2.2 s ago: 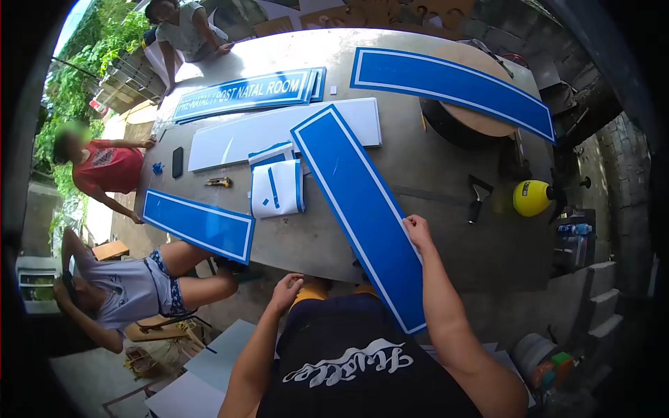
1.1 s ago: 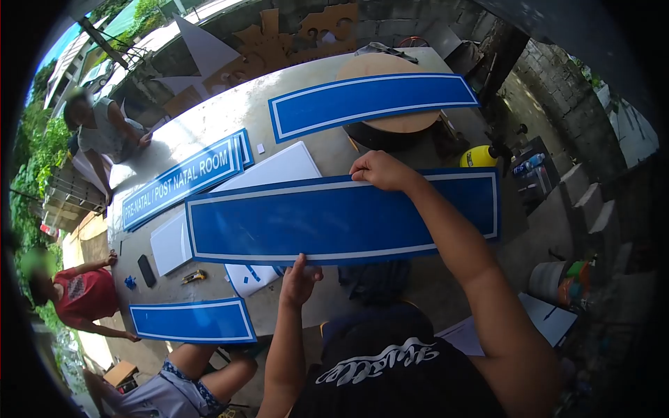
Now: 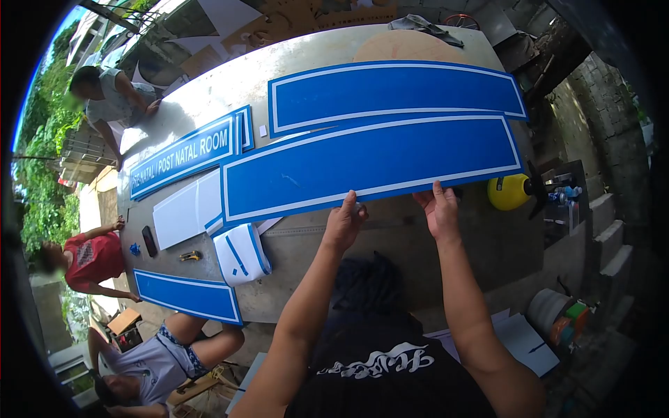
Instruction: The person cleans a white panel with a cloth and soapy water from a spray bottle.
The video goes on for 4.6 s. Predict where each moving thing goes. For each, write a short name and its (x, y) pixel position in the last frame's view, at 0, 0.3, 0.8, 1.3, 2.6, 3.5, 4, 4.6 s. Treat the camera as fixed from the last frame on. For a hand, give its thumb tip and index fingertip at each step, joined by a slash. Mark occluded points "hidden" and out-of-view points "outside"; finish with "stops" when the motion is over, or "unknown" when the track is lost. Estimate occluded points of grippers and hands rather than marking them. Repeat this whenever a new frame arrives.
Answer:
long blue sign with white border: (374, 159) (364, 147) (377, 58) (390, 48) (388, 35) stops
dark navy cloth: (367, 284) (367, 284) (367, 284) (367, 284) (367, 284) (357, 288) (219, 331) (174, 295)
crumpled clear plastic film: hidden hidden (390, 84) (402, 60) (293, 310) (241, 336) (253, 361) (258, 390)
left hand: (351, 191)/(356, 193) (347, 181)/(352, 180) (385, 70)/(387, 79) (397, 48)/(400, 56) (298, 313)/(290, 305) (242, 338)/(240, 334) (254, 362)/(251, 357) (255, 390)/(257, 387)
right hand: (440, 180)/(432, 175) (437, 162)/(429, 160) (446, 149)/(436, 143) (480, 133)/(473, 132) (386, 261)/(386, 256) (346, 310)/(354, 285) (211, 346)/(200, 329) (174, 303)/(165, 292)

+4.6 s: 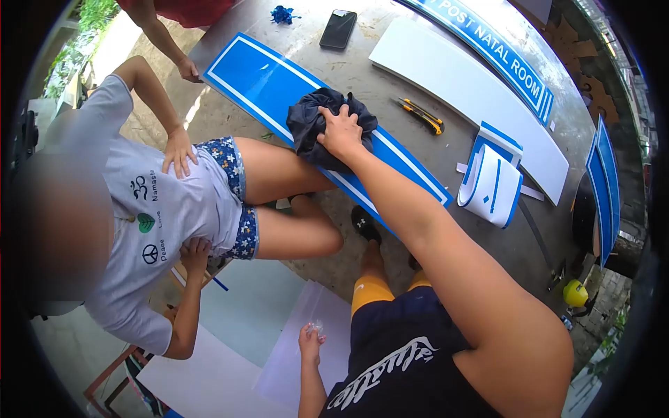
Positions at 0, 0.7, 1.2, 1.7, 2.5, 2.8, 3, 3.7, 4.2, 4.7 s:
dark navy cloth: (326, 125) (428, 232) (385, 169) (353, 145) (466, 260) (508, 268) (499, 259) stops
crumpled clear plastic film: (317, 328) (348, 307) (339, 307) (311, 317) (363, 317) (383, 304) (394, 295) (483, 314) (499, 303) (537, 244)
left hand: (315, 329)/(311, 323) (347, 309)/(342, 299) (340, 309)/(334, 300) (309, 319)/(305, 313) (363, 318)/(359, 310) (387, 309)/(382, 298) (396, 301)/(389, 289) (477, 315)/(473, 297) (495, 303)/(493, 289) (486, 280)/(477, 269)
right hand: (323, 139)/(323, 109) (435, 251)/(433, 225) (395, 191)/(388, 153) (348, 158)/(340, 132) (471, 284)/(469, 265) (512, 289)/(518, 270) (506, 283)/(515, 266) (486, 333)/(503, 309) (506, 310)/(511, 302) (537, 250)/(542, 245)

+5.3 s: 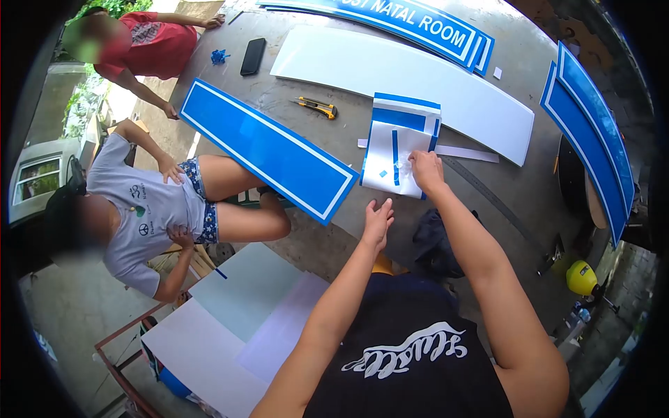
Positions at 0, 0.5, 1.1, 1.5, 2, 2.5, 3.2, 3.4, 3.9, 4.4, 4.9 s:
folded white and blue vinyl backing sheet: (400, 148) (397, 143) (356, 139) (312, 129) (249, 120) (274, 110) stops
long white panel: (413, 79) (413, 79) (413, 79) (413, 79) (413, 79) (413, 79) (413, 79) (414, 86) (418, 88) (420, 90) (419, 115)
crumpled clear plastic film: (407, 167) (409, 149) (337, 131) (298, 125) hidden hidden hidden hidden hidden hidden hidden
left hand: (389, 200)/(378, 201) (387, 169)/(382, 168) (334, 171)/(327, 161) (299, 163)/(290, 154) (253, 152)/(248, 148) (265, 160)/(269, 164) (327, 247)/(323, 243) (327, 257)/(324, 252) (338, 248)/(336, 243) (354, 231)/(354, 228) (403, 135)/(414, 133)
right hand: (415, 160)/(412, 160) (415, 154)/(420, 143) (433, 154)/(435, 151) (424, 167)/(425, 164) (445, 166)/(445, 164) (504, 170)/(503, 169) (519, 159)/(518, 159) (519, 159)/(518, 161) (519, 158)/(524, 163) (527, 156)/(519, 161) (541, 216)/(536, 203)

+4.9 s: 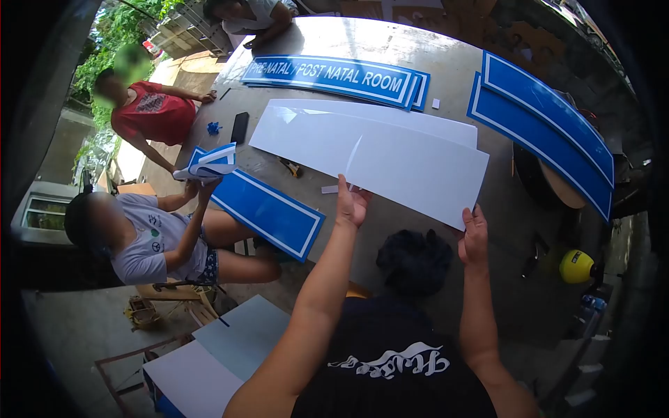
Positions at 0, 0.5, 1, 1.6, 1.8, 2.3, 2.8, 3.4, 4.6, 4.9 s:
dark navy cloth: (414, 261) (414, 261) (414, 261) (414, 261) (414, 261) (416, 256) (460, 207) (471, 262) (481, 300) (432, 289)
long white panel: (371, 159) (400, 196) (449, 288) (483, 301) (514, 309) (510, 328) (481, 316) (476, 304) (479, 297) (478, 295)
left hand: (340, 173)/(355, 171) (342, 210)/(360, 201) (403, 333)/(417, 329) (475, 385)/(482, 374) (444, 333)/(431, 316) (425, 270)/(395, 257) (464, 223)/(454, 206) (475, 282)/(461, 261) (425, 318)/(430, 301) (415, 317)/(419, 300)
right hand: (469, 207)/(463, 198) (518, 296)/(516, 281) (506, 391)/(506, 380) (502, 388)/(503, 379) (529, 391)/(529, 385) (535, 383)/(534, 377) (522, 354)/(518, 349) (513, 342)/(504, 342) (482, 301)/(498, 289) (430, 298)/(435, 277)

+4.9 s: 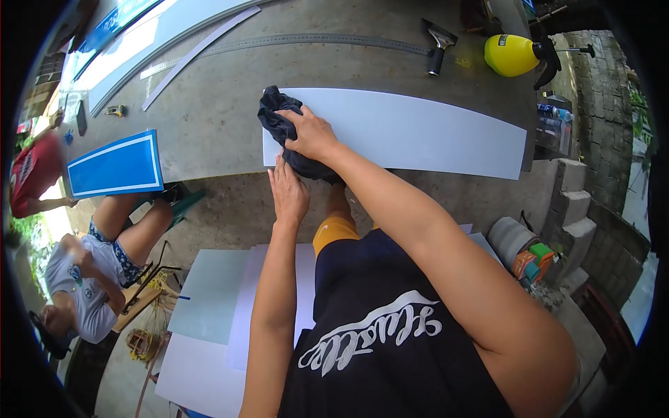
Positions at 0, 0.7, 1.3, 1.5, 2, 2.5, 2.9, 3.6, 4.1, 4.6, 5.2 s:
dark navy cloth: (296, 134) (527, 152) (551, 188) (565, 198) (544, 224) (510, 149) (370, 147) (251, 141) (227, 180) (241, 154) (352, 152)
left hand: (295, 179)/(287, 155) (394, 168)/(393, 139) (412, 175)/(412, 144) (412, 176)/(412, 145) (414, 175)/(410, 145) (399, 168)/(389, 140) (392, 167)/(368, 126) (286, 126)/(274, 105) (251, 157)/(233, 141) (266, 139)/(252, 121) (347, 136)/(336, 123)
right hand: (290, 143)/(282, 114) (473, 151)/(493, 132) (530, 181)/(534, 169) (538, 189)/(544, 176) (534, 217)/(540, 210) (488, 129)/(498, 123) (388, 122)/(386, 111) (409, 162)/(424, 139) stops

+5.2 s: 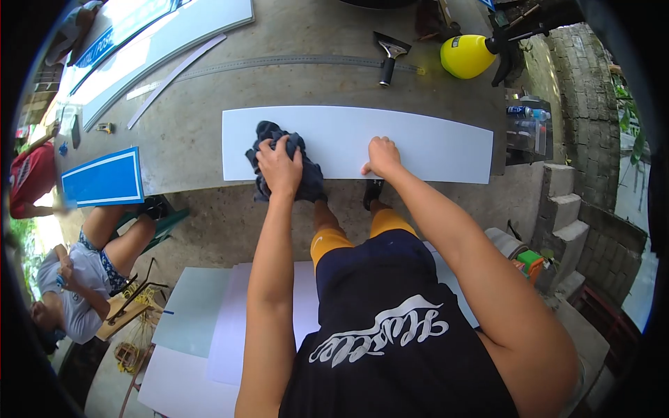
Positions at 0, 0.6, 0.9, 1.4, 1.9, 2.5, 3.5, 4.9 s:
dark navy cloth: (283, 160) (397, 167) (447, 160) (514, 259) (503, 254) (490, 249) (459, 245) (286, 7)
long white panel: (358, 142) (358, 142) (358, 142) (374, 141) (389, 143) (426, 151) (409, 205) (377, 140)
left hand: (297, 149)/(286, 138) (374, 174)/(361, 154) (374, 179)/(359, 157) (380, 182)/(369, 179) (395, 170)/(393, 176) (417, 172)/(414, 178) (288, 240)/(288, 237) (284, 258)/(285, 254)
right hand: (365, 172)/(377, 149) (403, 168)/(398, 148) (458, 159)/(458, 144) (517, 255)/(520, 251) (514, 263)/(522, 260) (507, 253)/(507, 252) (509, 246)/(509, 219) (359, 183)/(354, 170)

